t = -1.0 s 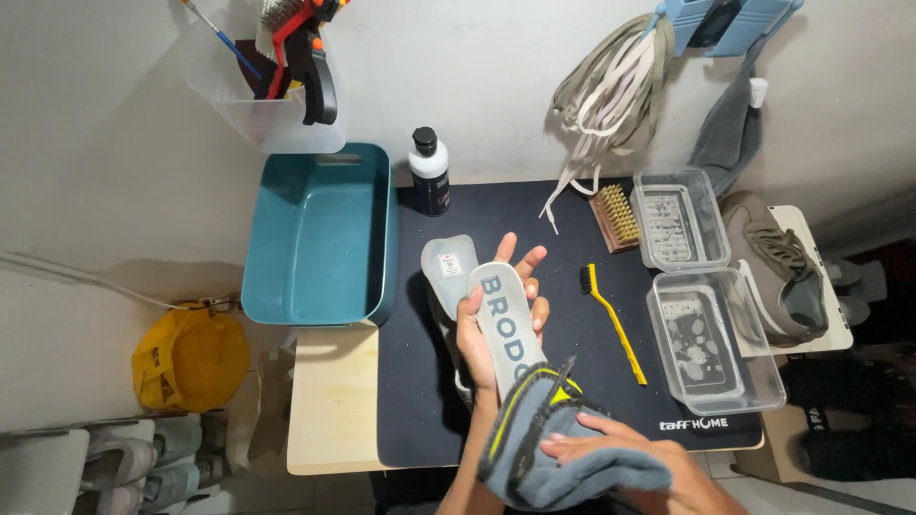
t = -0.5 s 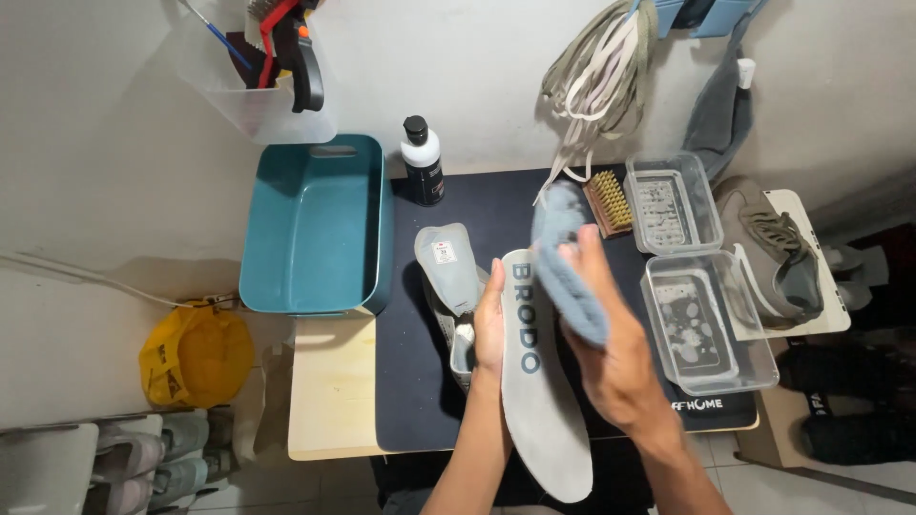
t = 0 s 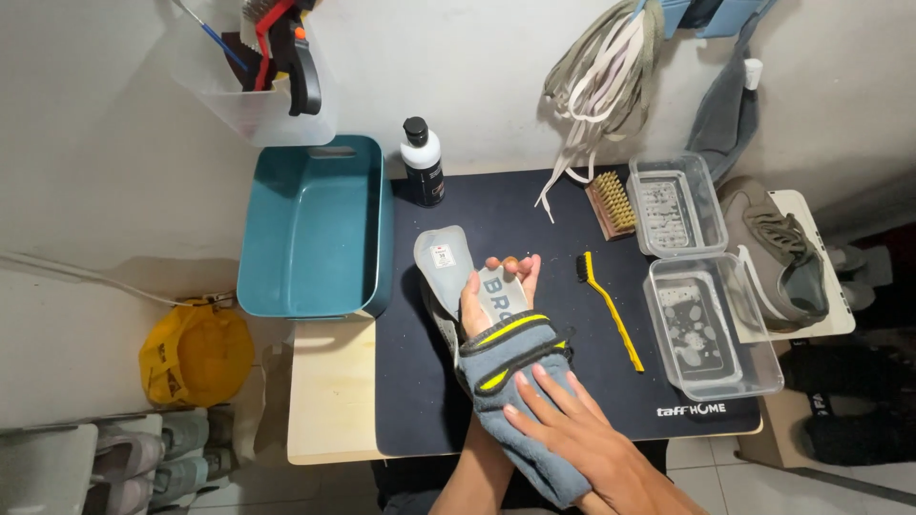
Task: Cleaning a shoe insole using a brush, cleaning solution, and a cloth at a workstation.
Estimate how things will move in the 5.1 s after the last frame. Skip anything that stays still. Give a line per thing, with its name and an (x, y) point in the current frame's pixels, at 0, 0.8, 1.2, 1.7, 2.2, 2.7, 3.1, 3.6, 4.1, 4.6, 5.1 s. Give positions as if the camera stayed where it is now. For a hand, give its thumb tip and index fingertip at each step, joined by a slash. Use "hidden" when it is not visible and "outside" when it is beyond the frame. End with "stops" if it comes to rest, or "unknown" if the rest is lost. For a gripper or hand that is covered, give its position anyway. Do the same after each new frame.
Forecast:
white BRODO insole: (520, 369) (539, 287) (500, 284) (539, 279) (540, 306) (561, 336) (578, 282) (511, 269) (519, 290) (509, 297) (519, 311)
grey-blue and yellow microfiber cloth: (522, 398) (540, 287) (517, 349) (697, 285) (585, 296) (601, 320) (629, 273) (612, 307) (664, 279) (541, 314) (645, 298)
left hand: (474, 272)/(492, 268) (512, 274)/(535, 291) (476, 277)/(525, 260) (511, 292)/(528, 263) (491, 264)/(506, 246) (465, 266)/(472, 251) (560, 286)/(547, 274) (499, 264)/(492, 273) (515, 299)/(544, 269) (487, 289)/(511, 247) (514, 290)/(534, 274)
right hand: (559, 459)/(508, 414) (526, 348)/(512, 302) (555, 409)/(508, 365) (798, 328)/(743, 256) (543, 310)/(544, 266) (566, 343)/(559, 317) (617, 282)/(597, 263) (618, 300)/(623, 273) (674, 299)/(688, 262) (566, 382)/(511, 326) (675, 348)/(716, 318)

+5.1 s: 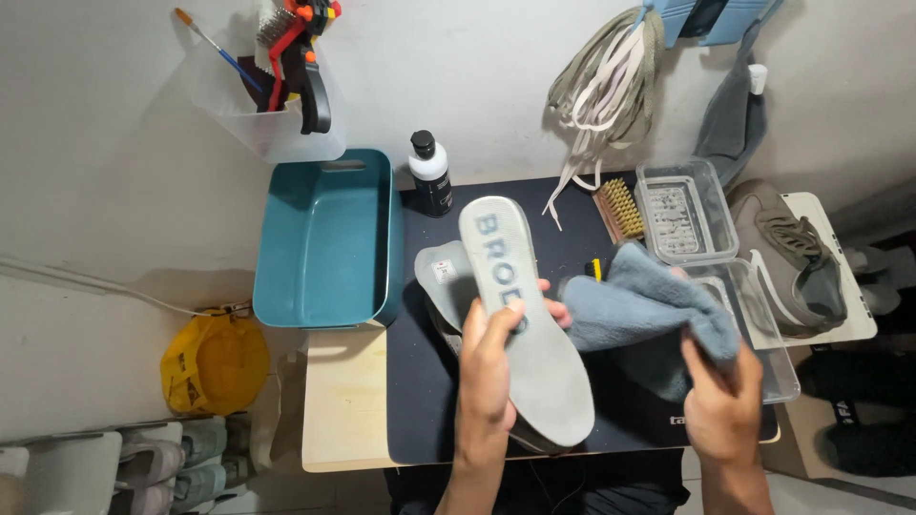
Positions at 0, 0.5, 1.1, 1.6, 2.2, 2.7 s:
white BRODO insole: (524, 323) (557, 377) (526, 330) (505, 365) (529, 340) (481, 315)
grey-blue and yellow microfiber cloth: (651, 308) (666, 212) (547, 330) (695, 288) (564, 312) (523, 439)
left hand: (518, 302)/(538, 286) (528, 311)/(575, 320) (484, 298)/(510, 296) (470, 284)/(495, 305) (487, 280)/(507, 314) (451, 254)/(468, 256)
right hand: (683, 358)/(724, 327) (686, 262)/(699, 182) (579, 427)/(519, 341) (777, 303)/(746, 259) (579, 378)/(543, 315) (592, 509)/(515, 476)

